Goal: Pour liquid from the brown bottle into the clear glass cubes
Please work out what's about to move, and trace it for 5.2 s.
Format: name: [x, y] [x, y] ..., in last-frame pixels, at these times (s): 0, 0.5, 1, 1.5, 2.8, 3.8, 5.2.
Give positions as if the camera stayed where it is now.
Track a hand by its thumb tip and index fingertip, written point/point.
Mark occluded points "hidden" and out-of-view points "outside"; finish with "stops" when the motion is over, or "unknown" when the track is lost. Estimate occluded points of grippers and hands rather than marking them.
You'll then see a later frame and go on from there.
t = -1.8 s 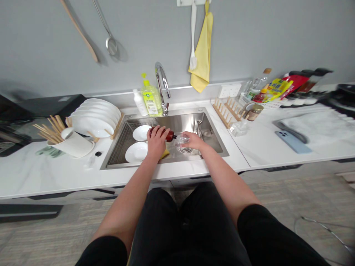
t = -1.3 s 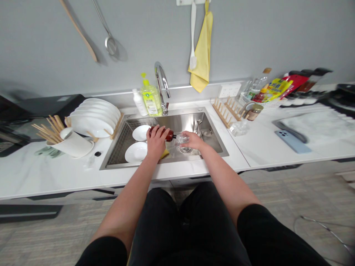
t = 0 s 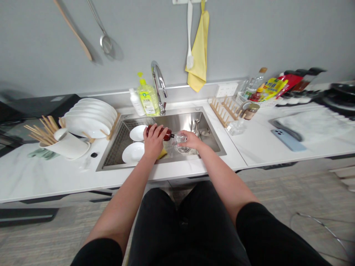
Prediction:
brown bottle with white label: [159, 133] [159, 132] [160, 130] [161, 129] [163, 123] [170, 117] [125, 153]
left hand: [161, 138]/[168, 128] [161, 138]/[168, 128] [162, 135]/[169, 127] [162, 134]/[170, 125] [165, 130]/[174, 122] [168, 125]/[181, 119] [130, 153]/[121, 146]
right hand: [177, 146]/[177, 135] [177, 145]/[177, 136] [177, 145]/[178, 135] [177, 144]/[178, 134] [178, 142]/[179, 131] stops

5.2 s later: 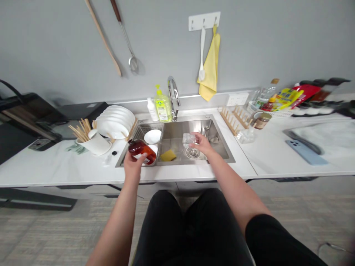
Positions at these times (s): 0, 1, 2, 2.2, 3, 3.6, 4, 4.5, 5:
brown bottle with white label: [143, 152] [81, 162] stops
clear glass cube bottle: [190, 139] [188, 143] [188, 166] [188, 167] [190, 167] stops
translucent pump top with tube: [107, 161] [107, 161] [94, 162] [150, 157] [190, 160] stops
left hand: [146, 152]/[138, 147] [92, 164]/[77, 161] [97, 162]/[96, 162] [143, 158]/[143, 154] [188, 163]/[191, 162] [187, 164]/[191, 148] [190, 164]/[192, 146] [192, 165]/[190, 146] [194, 162]/[189, 147]
right hand: [188, 146]/[190, 135] [189, 149]/[193, 138] [191, 173]/[191, 157] [190, 176]/[190, 159] unknown

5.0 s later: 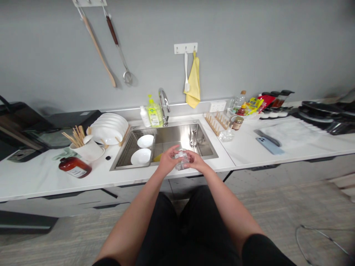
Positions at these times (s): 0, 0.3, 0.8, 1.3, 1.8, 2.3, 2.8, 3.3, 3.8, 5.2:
brown bottle with white label: [75, 168] [75, 168] [75, 168] [75, 168] [75, 168] [75, 168] [75, 168] [75, 168] [75, 168] [168, 198]
clear glass cube bottle: [182, 160] [182, 161] [196, 152] [233, 144] stops
translucent pump top with tube: [180, 156] [180, 156] [196, 148] [234, 140] stops
small black bottle cap: [108, 158] [108, 158] [108, 158] [108, 158] [108, 158] [108, 158] [106, 158] [104, 158] [59, 159] [163, 197]
left hand: [184, 158]/[179, 146] [181, 159]/[178, 146] [154, 159]/[154, 153] [155, 160]/[155, 155] [154, 160]/[154, 156] [153, 160]/[153, 155] [114, 159]/[111, 154] [108, 157]/[105, 157] [59, 156]/[53, 158] [164, 202]/[158, 191]
right hand: [183, 168]/[182, 155] [183, 168]/[181, 155] [193, 154]/[200, 147] [229, 145]/[239, 142] [227, 142]/[239, 141] [204, 151]/[207, 151] [181, 158]/[182, 159] [181, 158]/[183, 158] [182, 158]/[184, 158] [164, 214]/[165, 184]

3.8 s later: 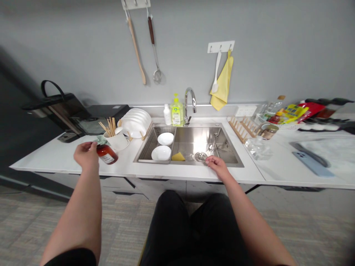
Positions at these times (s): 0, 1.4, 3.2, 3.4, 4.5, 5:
brown bottle with white label: [107, 154] [190, 202] [283, 162] [282, 161] [282, 163] [280, 161]
small black bottle cap: [96, 146] [190, 200] [290, 154] [289, 153] [292, 154] [288, 153]
left hand: [96, 143]/[92, 144] [191, 206]/[185, 192] [165, 161]/[161, 153] [164, 160]/[161, 153] stops
right hand: [205, 162]/[206, 162] [186, 217]/[189, 186] [266, 161]/[288, 158] [270, 162]/[296, 161] [223, 164]/[227, 169] [267, 160]/[290, 158]

